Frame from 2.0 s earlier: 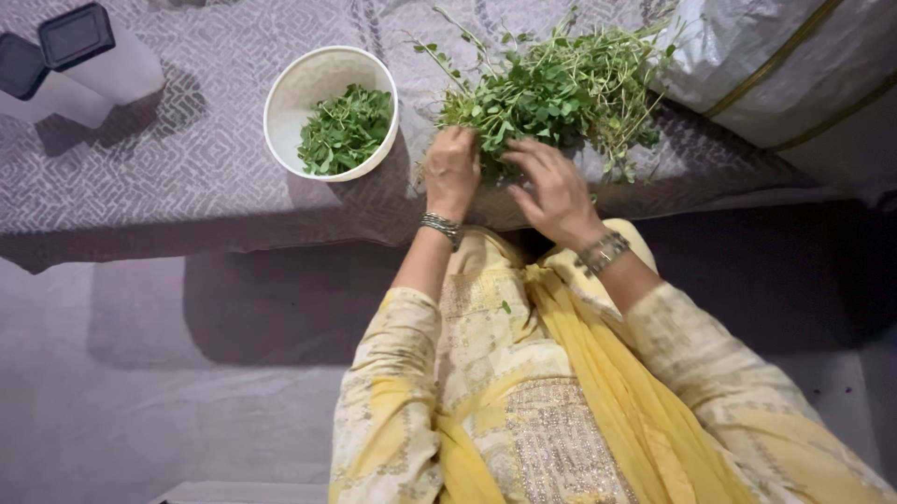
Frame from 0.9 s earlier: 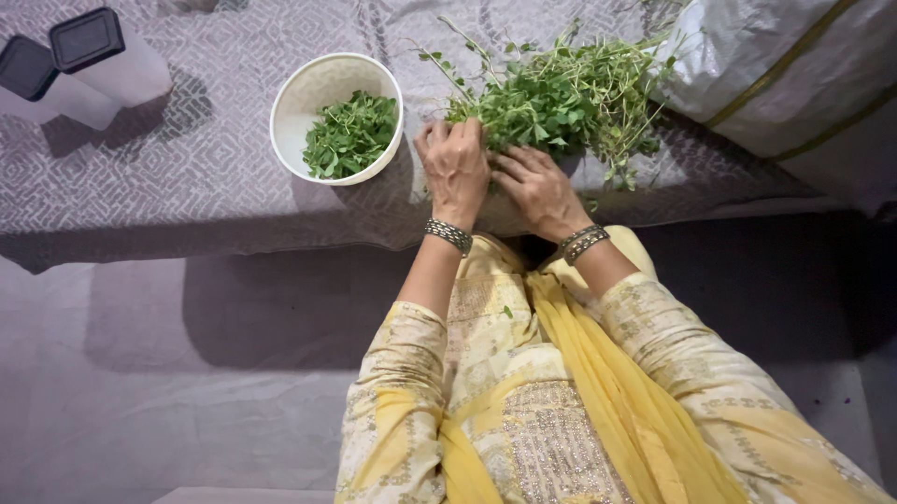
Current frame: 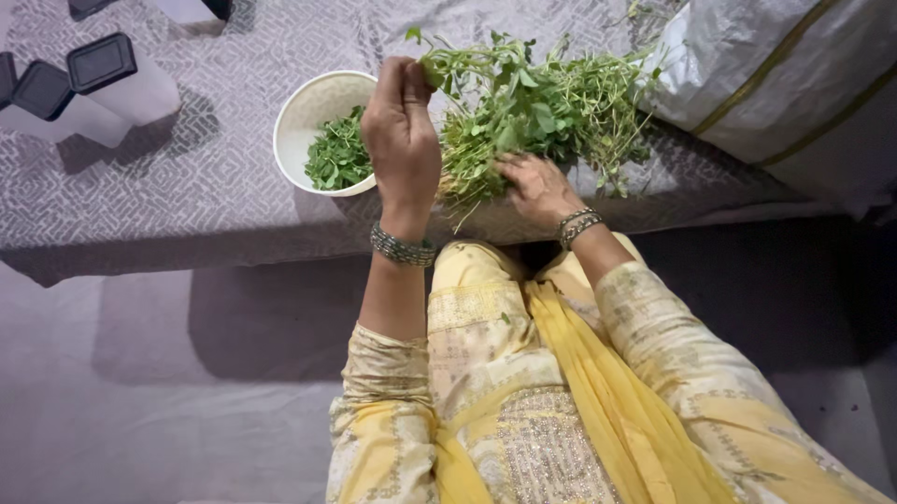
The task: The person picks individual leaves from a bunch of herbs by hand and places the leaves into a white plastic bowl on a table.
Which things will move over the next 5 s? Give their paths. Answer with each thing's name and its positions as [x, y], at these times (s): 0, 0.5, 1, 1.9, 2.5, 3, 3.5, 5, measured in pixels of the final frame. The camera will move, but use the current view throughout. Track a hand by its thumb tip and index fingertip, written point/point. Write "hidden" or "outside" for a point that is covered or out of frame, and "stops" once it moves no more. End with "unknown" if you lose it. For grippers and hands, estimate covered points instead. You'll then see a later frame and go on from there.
leafy herb sprig: [484, 70] [510, 82] [504, 88] [546, 171] [547, 169] [537, 159] [440, 125] [541, 206]
left hand: [414, 74]/[437, 80] [447, 98]/[463, 111] [457, 124]/[473, 124] [486, 188]/[496, 178] [482, 180]/[488, 172] [464, 179]/[476, 166] [388, 183]/[398, 168] [501, 213]/[499, 209]
right hand: [509, 193]/[488, 162] [488, 164]/[502, 108] [499, 150]/[486, 159] [590, 233]/[588, 219] [561, 221]/[563, 154] [585, 211]/[538, 193] [601, 187]/[595, 197] [556, 182]/[569, 165]

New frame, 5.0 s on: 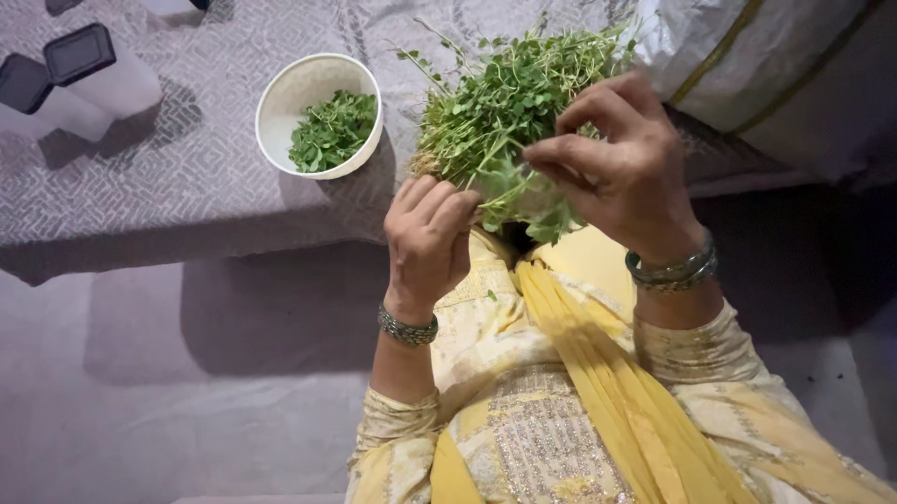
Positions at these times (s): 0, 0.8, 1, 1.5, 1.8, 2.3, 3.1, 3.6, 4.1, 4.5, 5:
leafy herb sprig: [516, 193] [519, 200] [520, 200] [543, 245] [545, 256] [552, 261] [522, 186] [531, 211] [549, 221] [541, 218] [534, 215]
handful of plucked herb leaves: hidden [663, 92] [651, 104] [589, 189] [581, 237] [600, 242] [589, 158] [582, 177] [607, 197] [588, 226] [586, 239]
left hand: [476, 202]/[473, 198] [460, 209]/[455, 207] [462, 210]/[459, 210] [496, 246]/[492, 240] [506, 247]/[501, 244] [507, 265]/[504, 253] [468, 202]/[475, 190] [491, 208]/[485, 205] [503, 217]/[497, 213] [495, 211]/[492, 211] [497, 209]/[490, 210]
right hand: [530, 167]/[541, 149] [675, 107]/[657, 109] [668, 109]/[646, 122] [565, 204]/[540, 209] [555, 258]/[528, 258] [581, 247]/[556, 268] [575, 151]/[562, 152] [560, 175]/[556, 188] [595, 170]/[585, 177] [577, 187]/[561, 203] [584, 197]/[587, 223]

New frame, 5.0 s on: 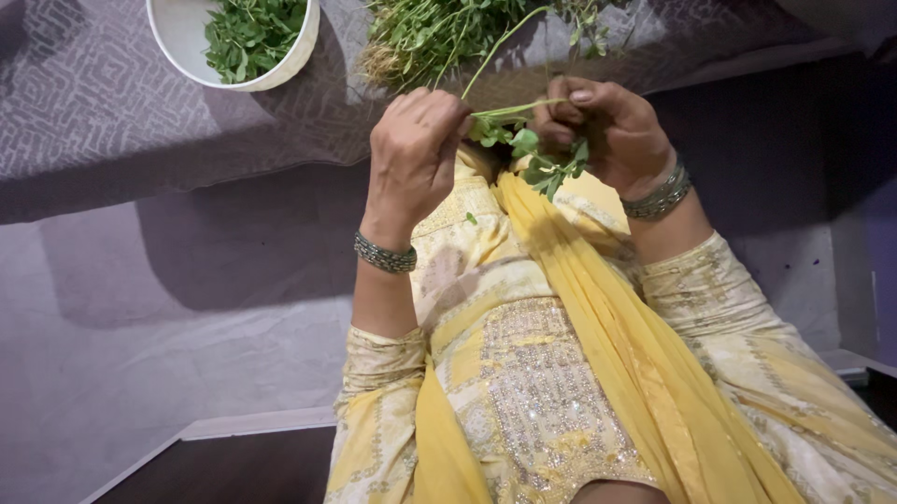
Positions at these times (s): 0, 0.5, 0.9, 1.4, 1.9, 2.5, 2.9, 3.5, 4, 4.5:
leafy herb sprig: [516, 119] [507, 115] [493, 110] [383, 73] [494, 87] [515, 90] [500, 85] outside hidden hidden
handful of plucked herb leaves: [577, 144] [567, 152] [556, 183] [611, 144] [588, 145] [547, 158] [643, 74] [662, 101] [645, 100] hidden
left hand: [470, 114]/[461, 116] [460, 107]/[449, 119] [442, 111]/[442, 113] [331, 77]/[344, 86] [462, 98]/[457, 108] [502, 114]/[490, 128] [456, 106]/[471, 121] outside outside [499, 57]/[528, 43]
right hand: [576, 90]/[580, 124] [546, 99]/[537, 113] [529, 145]/[538, 167] [626, 92]/[629, 133] [575, 86]/[550, 97] [513, 117]/[506, 115] [639, 1]/[630, 19] [707, 20]/[687, 64] [667, 51]/[660, 34] [491, 48]/outside

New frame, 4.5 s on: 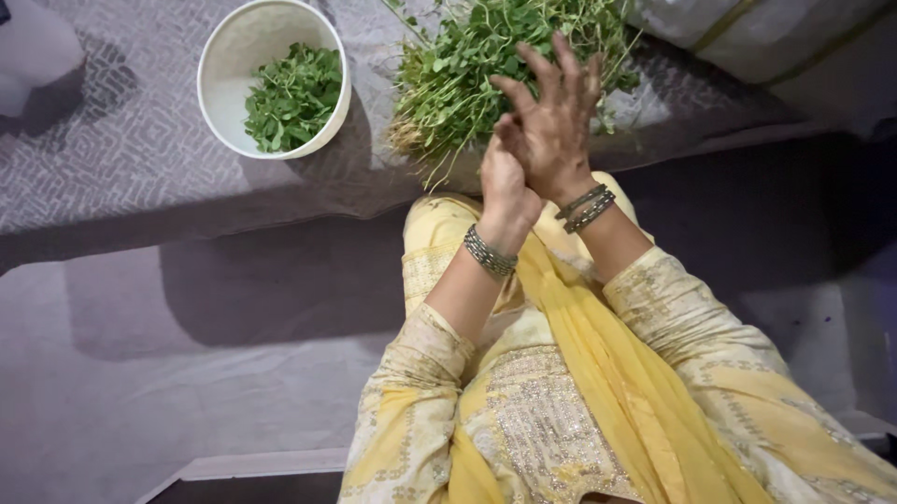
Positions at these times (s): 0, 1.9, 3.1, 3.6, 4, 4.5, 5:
thin herb stem with root: hidden hidden hidden [530, 105] [534, 122] [546, 147] [501, 170]
left hand: [503, 121]/[529, 109] [475, 83]/[477, 59] [548, 24]/outside [512, 40]/[532, 35] [506, 76]/[521, 66] [530, 119]/[534, 94] [473, 119]/[489, 134]

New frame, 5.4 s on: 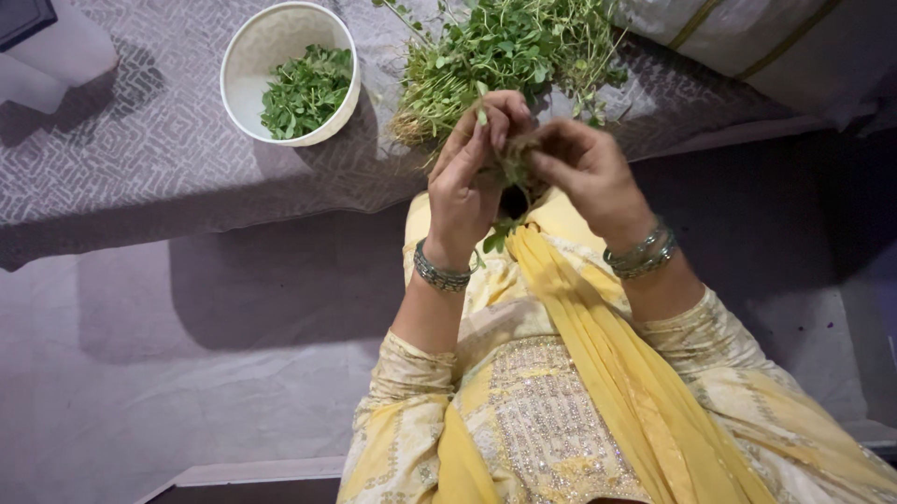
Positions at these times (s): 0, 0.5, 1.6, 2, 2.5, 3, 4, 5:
thin herb stem with root: [512, 171] [482, 137] [522, 175] [523, 168] [513, 171] [502, 168] [486, 162] hidden
small clump of plucked herb leaves: hidden [596, 187] hidden hidden hidden [556, 212] [566, 221] [572, 227]
left hand: [474, 123]/[496, 133] [444, 119]/[466, 137] [505, 133]/[522, 136] [501, 123]/[517, 127] [510, 132]/[515, 134] [476, 113]/[487, 116] [469, 116]/[473, 114] [455, 142]/[455, 143]
right hand: [533, 160]/[529, 150] [584, 129]/[575, 130] [564, 149]/[551, 157] [549, 155]/[553, 136] [527, 180]/[524, 178] [554, 159]/[544, 181] [552, 170]/[545, 178] [555, 192]/[563, 203]

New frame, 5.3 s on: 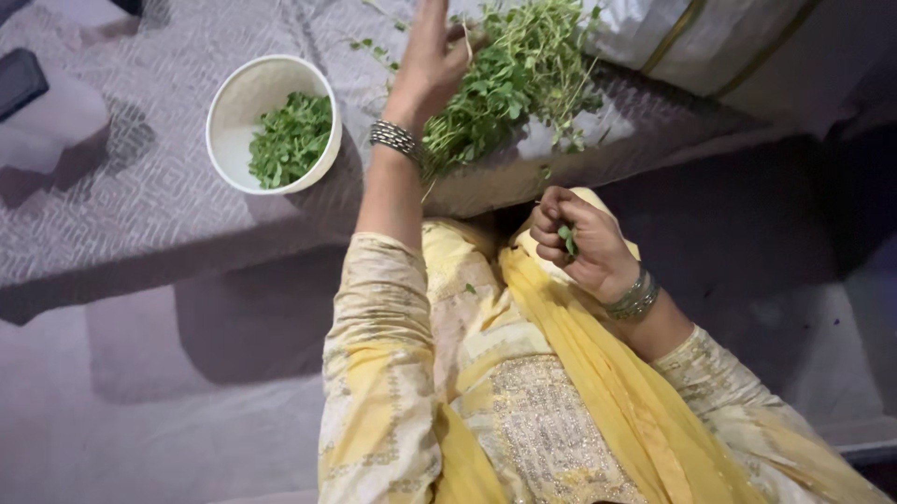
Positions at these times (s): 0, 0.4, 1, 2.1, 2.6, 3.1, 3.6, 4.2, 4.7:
small clump of plucked herb leaves: [566, 239] [576, 233] [549, 232] hidden hidden hidden hidden hidden hidden
branching leafy herb sprig: hidden hidden hidden [463, 56] [476, 73] [490, 86] [405, 101] [272, 127] [441, 118]
left hand: [466, 35]/outside [444, 133]/[441, 127] [421, 118]/[416, 108] [407, 103]/[416, 68] [404, 123]/[414, 85] [429, 139]/[431, 98] [352, 134]/[349, 97] [291, 155]/[301, 141] [429, 130]/[430, 118]
right hand: [552, 205]/[559, 217] [564, 196]/[570, 208] [533, 197]/[531, 202] [467, 162]/[436, 135] [475, 139]/[464, 107] [494, 128]/[474, 136] [517, 136]/[512, 148] [555, 118]/[549, 128] [496, 168]/[487, 171]

